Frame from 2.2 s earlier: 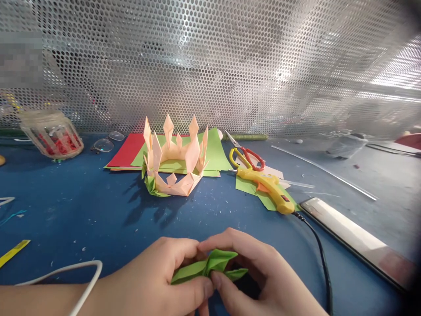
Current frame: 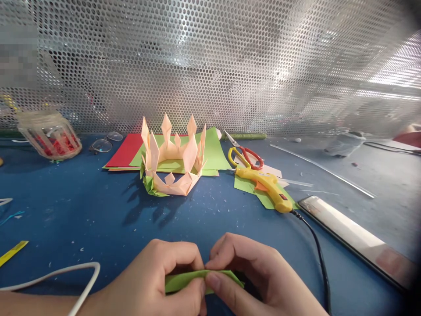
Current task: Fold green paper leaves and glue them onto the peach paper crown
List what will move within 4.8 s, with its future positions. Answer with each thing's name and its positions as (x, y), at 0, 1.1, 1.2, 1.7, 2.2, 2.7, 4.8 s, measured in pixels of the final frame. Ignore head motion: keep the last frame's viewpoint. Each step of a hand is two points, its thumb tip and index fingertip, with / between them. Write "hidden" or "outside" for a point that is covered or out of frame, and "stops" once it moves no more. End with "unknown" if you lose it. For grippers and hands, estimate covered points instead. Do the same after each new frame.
folded green paper leaf: (204, 279) (207, 290) (206, 294) (207, 260) (208, 266) (211, 273) (208, 255)
left hand: (212, 290)/(197, 302) (211, 287)/(193, 306) (208, 283)/(188, 301) (210, 268)/(195, 242) (213, 283)/(199, 231) (208, 273)/(207, 243) (213, 259)/(221, 248)
right hand: (204, 269)/(212, 284) (200, 277)/(218, 288) (199, 284)/(218, 294) (198, 266)/(218, 280) (212, 263)/(213, 269) (217, 273)/(216, 241) unknown

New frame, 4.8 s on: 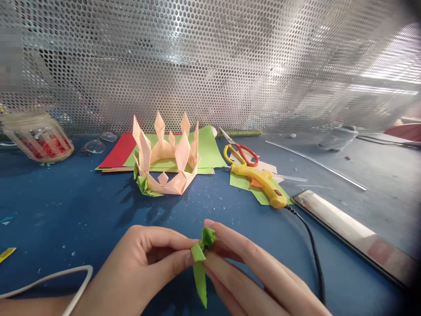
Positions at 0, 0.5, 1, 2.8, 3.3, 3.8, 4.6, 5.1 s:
folded green paper leaf: (201, 255) (194, 250) (193, 262) (198, 296) (204, 289) (202, 275) (203, 271) (199, 267)
left hand: (206, 258)/(214, 247) (201, 239)/(194, 251) (202, 236)/(202, 216) (209, 304)/(226, 251) outside/(210, 233) (209, 292)/(205, 230) (208, 284)/(208, 245) (204, 270)/(201, 262)

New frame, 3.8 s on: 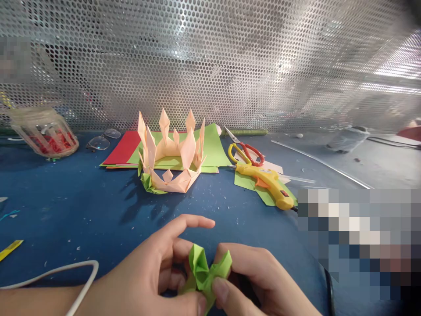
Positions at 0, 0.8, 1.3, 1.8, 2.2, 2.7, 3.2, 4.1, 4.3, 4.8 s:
folded green paper leaf: (207, 275) (208, 271) (204, 266) (207, 257) (208, 260) (207, 272) (206, 268) (201, 264) stops
left hand: (214, 293)/(209, 229) (213, 285)/(213, 245) (210, 270)/(206, 262) (214, 269)/(208, 243) (218, 291)/(216, 252) (216, 268)/(214, 262) (223, 280)/(205, 270) (206, 268)/(197, 274) (210, 279)/(195, 284) (214, 288)/(203, 267)
right hand: (210, 283)/(240, 305) (209, 279)/(231, 295) (218, 272)/(207, 239) (217, 254)/(208, 240) (213, 255)/(219, 269) (210, 279)/(215, 275) (203, 280)/(216, 276) (195, 266)/(211, 278) (194, 275)/(211, 280) (208, 253)/(218, 275)

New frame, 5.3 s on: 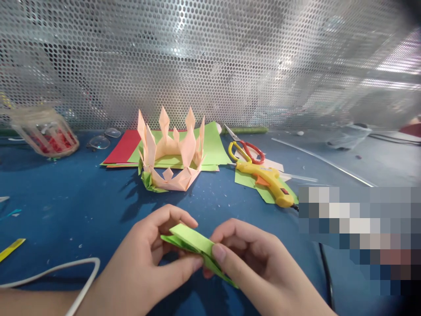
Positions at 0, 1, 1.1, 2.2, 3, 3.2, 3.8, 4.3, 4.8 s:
folded green paper leaf: (199, 250) (211, 265) (211, 274) (203, 249) (188, 232) (186, 227) (183, 223) stops
yellow hot glue gun: (268, 179) (268, 179) (268, 179) (268, 179) (267, 167) (276, 158) (271, 176) (258, 201) (260, 194)
left hand: (206, 257)/(192, 233) (211, 257)/(202, 260) (214, 262)/(201, 267) (207, 242)/(196, 248) (198, 227)/(174, 235) (194, 212)/(179, 231) (192, 208)/(178, 227) stops
right hand: (204, 241)/(207, 257) (209, 260)/(214, 272) (207, 268)/(216, 281) (211, 233)/(203, 238) (269, 179)/(278, 188) (270, 174)/(273, 173) (245, 195)/(269, 209) (248, 211)/(257, 219) (254, 204)/(264, 221)

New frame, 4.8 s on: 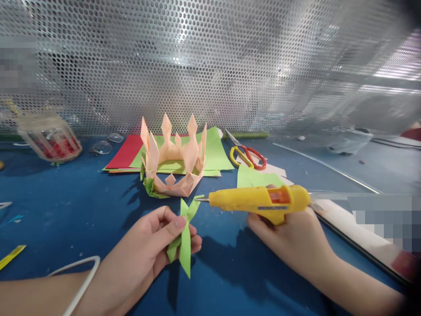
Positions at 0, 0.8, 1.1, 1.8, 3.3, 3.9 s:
yellow hot glue gun: (264, 201) (267, 206) (266, 212) (263, 205) (262, 202) (263, 226)
left hand: (194, 215)/(182, 232) (193, 212)/(182, 230) (184, 213)/(182, 230) stops
right hand: (257, 211)/(269, 230) (256, 212)/(263, 223) (253, 215)/(260, 223) (255, 212)/(254, 216) (259, 211)/(268, 229) (249, 221)/(249, 222)

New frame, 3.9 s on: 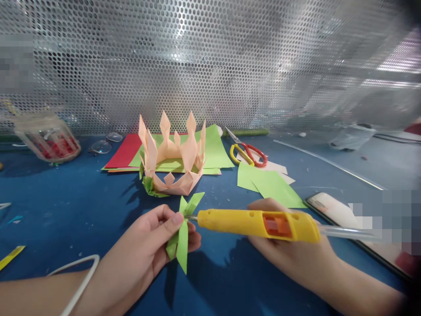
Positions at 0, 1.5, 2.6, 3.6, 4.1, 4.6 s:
folded green paper leaf: (183, 226) (182, 225) (191, 234) (207, 252) (209, 255) (211, 262)
yellow hot glue gun: (263, 225) (264, 204) (275, 177) (287, 191) stops
left hand: (181, 213)/(184, 227) (180, 213)/(184, 226) (196, 225)/(183, 235) (212, 247)/(203, 246) (204, 251)/(202, 253) (205, 255)/(208, 264)
right hand: (249, 219)/(249, 220) (258, 212)/(260, 221) (267, 189)/(302, 200) (215, 282)/(202, 269) (218, 297)/(208, 275) (219, 303)/(212, 284)

